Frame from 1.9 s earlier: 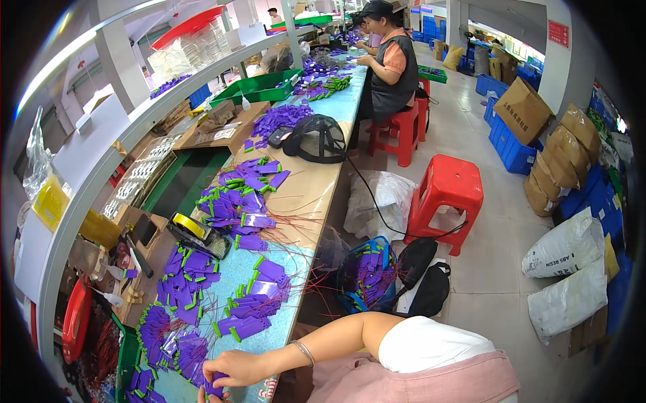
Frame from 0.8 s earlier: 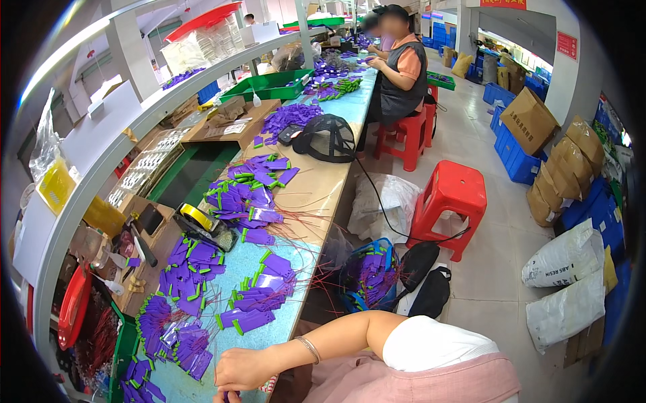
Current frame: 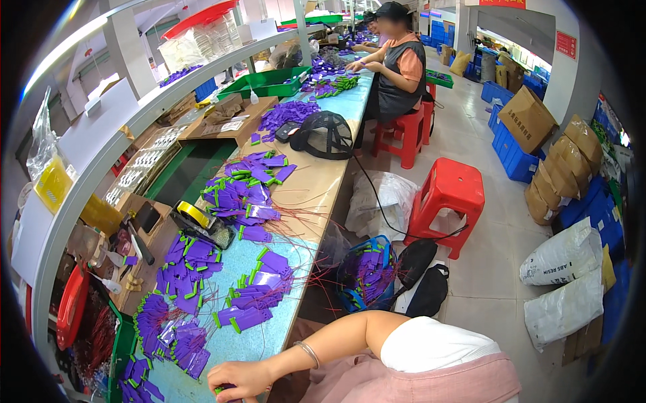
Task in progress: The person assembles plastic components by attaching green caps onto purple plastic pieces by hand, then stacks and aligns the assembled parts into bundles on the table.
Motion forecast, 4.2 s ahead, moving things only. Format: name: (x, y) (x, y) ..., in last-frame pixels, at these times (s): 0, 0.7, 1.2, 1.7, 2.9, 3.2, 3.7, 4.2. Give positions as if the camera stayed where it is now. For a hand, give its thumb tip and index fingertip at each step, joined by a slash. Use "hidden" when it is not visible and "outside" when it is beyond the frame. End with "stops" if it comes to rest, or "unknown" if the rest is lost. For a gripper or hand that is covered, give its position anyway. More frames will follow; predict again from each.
purple plastic piece with green cap: (224, 388) (234, 398) (249, 351) (254, 332) stops
wired purple shell with green cap: hidden hidden (200, 363) (211, 372) (206, 389) (214, 386) (226, 398) (220, 393)
purple cover with green cap: hidden hidden hidden (199, 247) (206, 374) (214, 377) (226, 398) (220, 393)
left hand: (246, 385)/(232, 377) (253, 391)/(237, 381) (218, 378)/(201, 369) (216, 386)/(202, 385) (203, 390)/(198, 385) (213, 392)/(210, 389) (224, 389)/(225, 389) (228, 385)/(232, 384)
right hand: outside/(222, 394) outside/(229, 400) (258, 346)/(255, 338) (204, 264)/(201, 261) (220, 386)/(207, 377) (209, 376)/(214, 371) (223, 385)/(232, 377) (218, 384)/(221, 375)

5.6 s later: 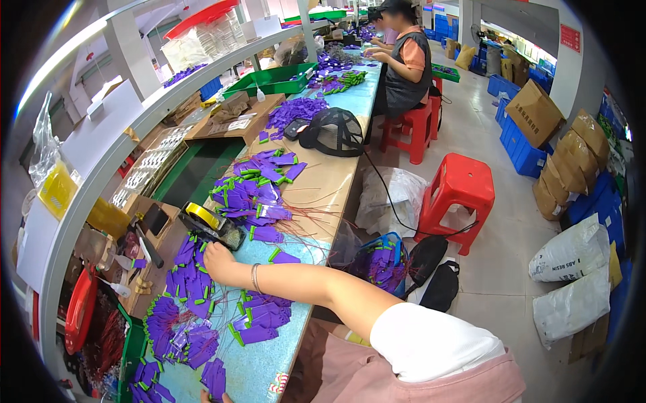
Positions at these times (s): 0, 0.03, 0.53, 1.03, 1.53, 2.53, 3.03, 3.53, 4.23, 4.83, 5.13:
wired purple shell with green cap: (218, 384) (219, 385) (220, 388) (219, 387) (216, 389) (225, 388) (236, 397) (233, 396) (224, 395) (238, 394) (245, 390)
purple cover with green cap: hidden hidden (202, 258) (189, 299) (214, 384) (225, 385) (236, 397) (233, 396) (224, 395) (238, 394) (245, 390)
left hand: (223, 393)/(204, 390) (224, 394)/(205, 392) (217, 400)/(211, 395) (211, 402)/(208, 393) (215, 394)/(205, 381) (224, 393)/(222, 390) (235, 394)/(230, 392) (230, 395)/(226, 389) (227, 397)/(233, 390) (262, 395)/(254, 385) (262, 389)/(267, 382)
right hand: (207, 262)/(204, 249) (207, 265)/(204, 254) (208, 261)/(209, 260) (195, 303)/(188, 294) (224, 389)/(216, 383) (224, 382)/(226, 376) (225, 388)/(228, 383) (229, 392)/(231, 385) (229, 386)/(241, 383) outside/(236, 392) (251, 391)/(247, 384)

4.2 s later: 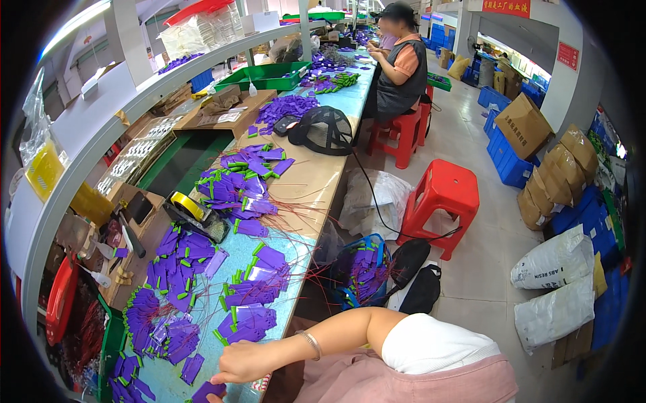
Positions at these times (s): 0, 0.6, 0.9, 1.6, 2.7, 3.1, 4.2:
wired purple shell with green cap: (207, 393) (220, 392) (228, 388) (241, 330) (241, 330) (241, 330) hidden
purple cover with green cap: (207, 393) (220, 392) (228, 388) (241, 330) (241, 330) (241, 330) hidden
wired purple shell with green cap: (192, 368) (192, 368) (192, 368) (194, 379) (203, 390) (203, 387) (226, 390)
purple cover with green cap: hidden hidden hidden (217, 258) (203, 388) (203, 386) (233, 388)
left hand: (209, 395)/(215, 388) (245, 393)/(237, 383) (246, 387)/(250, 380) (211, 390)/(193, 385) (194, 394)/(188, 385) (198, 391)/(192, 383) (231, 382)/(223, 378)
right hand: (212, 384)/(224, 381) (216, 402)/(219, 390) (235, 389)/(230, 382) (217, 260)/(212, 258) (201, 385)/(200, 377) (204, 385)/(202, 376) (227, 375)/(225, 369)

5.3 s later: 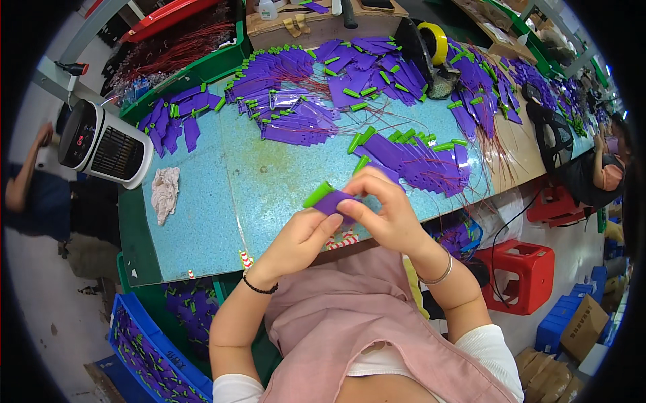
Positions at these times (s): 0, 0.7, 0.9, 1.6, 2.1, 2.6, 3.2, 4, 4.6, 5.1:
wired purple shell with green cap: (331, 201) (378, 192) (378, 192) hidden hidden hidden hidden hidden hidden hidden
purple cover with green cap: (331, 201) (378, 192) (378, 192) hidden hidden hidden hidden hidden hidden hidden
wired purple shell with green cap: (293, 137) (298, 178) (296, 181) (303, 182) (314, 198) (309, 196) (344, 214) (402, 176) (401, 206) (401, 206)
purple cover with green cap: hidden (341, 95) (345, 94) (301, 181) (310, 197) (306, 194) (339, 212) (400, 176) (401, 206) (401, 206)
wired purple shell with green cap: hidden hidden hidden (301, 135) (301, 135) (301, 135) (301, 135) (301, 135) (301, 135) (294, 171)
purple cover with green cap: hidden hidden hidden (347, 91) (347, 91) (347, 91) (347, 91) (347, 91) (334, 85) (336, 148)
left hand: (337, 221)/(344, 216) (280, 194)/(276, 177) (280, 190)/(277, 175) (279, 191)/(276, 180) (313, 200)/(308, 194) (312, 198)/(300, 174) (340, 222)/(338, 221) unknown
right hand: (344, 208)/(346, 199) (367, 85)/(357, 80) (359, 92)/(358, 77) (327, 180)/(340, 161) (342, 188)/(346, 183) (334, 206)/(335, 198) (329, 223)/(331, 208) (386, 171)/(391, 154) (333, 93)/(334, 86) (351, 141)/(354, 124)

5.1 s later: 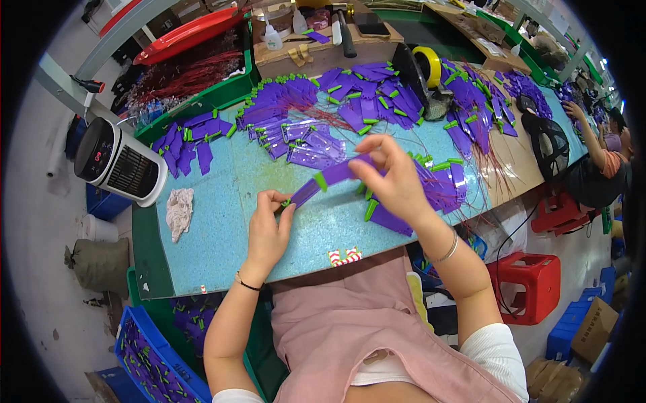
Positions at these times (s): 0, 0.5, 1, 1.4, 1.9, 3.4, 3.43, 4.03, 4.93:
wired purple shell with green cap: (303, 193) (307, 203) (310, 224) (306, 218) (337, 231) hidden hidden hidden hidden
purple cover with green cap: (341, 172) (313, 210) (309, 224) (306, 218) (338, 232) hidden hidden hidden hidden
wired purple shell with green cap: hidden (313, 160) (313, 160) (313, 160) (313, 160) (303, 194) (304, 194) (308, 219) (341, 223)
purple cover with green cap: hidden hidden hidden hidden hidden (313, 200) (313, 201) (307, 219) (341, 223)
left hand: (293, 207)/(281, 194) (292, 213)/(289, 198) (321, 229)/(317, 219) (308, 218)/(303, 197) (349, 248)/(350, 252) (282, 205)/(286, 190) (285, 207)/(287, 190) (315, 219)/(312, 213) (349, 241)/(346, 246)
right hand: (355, 165)/(358, 149) (323, 206)/(335, 191) (327, 216)/(331, 212) (332, 229)/(334, 220) (330, 244)/(328, 233) (324, 196)/(327, 180) (324, 198)/(328, 182) (330, 210)/(329, 204) (336, 237)/(332, 219)

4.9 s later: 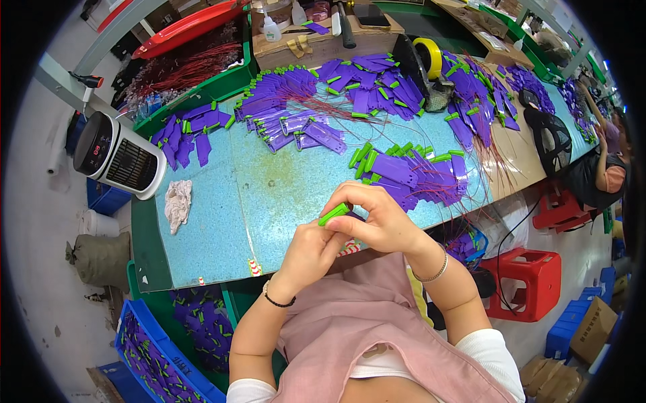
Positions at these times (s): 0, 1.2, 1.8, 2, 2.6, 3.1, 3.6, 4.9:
wired purple shell with green cap: (338, 214) (391, 193) (391, 193) hidden hidden hidden hidden hidden
purple cover with green cap: (338, 214) (391, 193) (391, 193) hidden hidden hidden hidden hidden
wired purple shell with green cap: (325, 138) (329, 172) (313, 186) (311, 193) (308, 202) (312, 216) (289, 216) (294, 153)
purple cover with green cap: hidden (358, 95) (347, 141) (330, 187) (294, 197) (293, 209) (274, 211) (294, 151)
left hand: (346, 232)/(343, 237) (301, 189)/(294, 169) (291, 206)/(286, 187) (285, 205)/(285, 187) (268, 200)/(265, 185) (287, 213)/(281, 204) (270, 205)/(264, 188) (307, 163)/(306, 172)
right hand: (332, 227)/(329, 209) (356, 83)/(371, 83) (355, 149)/(357, 132) (341, 193)/(335, 174) (306, 206)/(308, 188) (293, 210)/(300, 203) (296, 221)/(302, 212) (286, 134)/(288, 138)

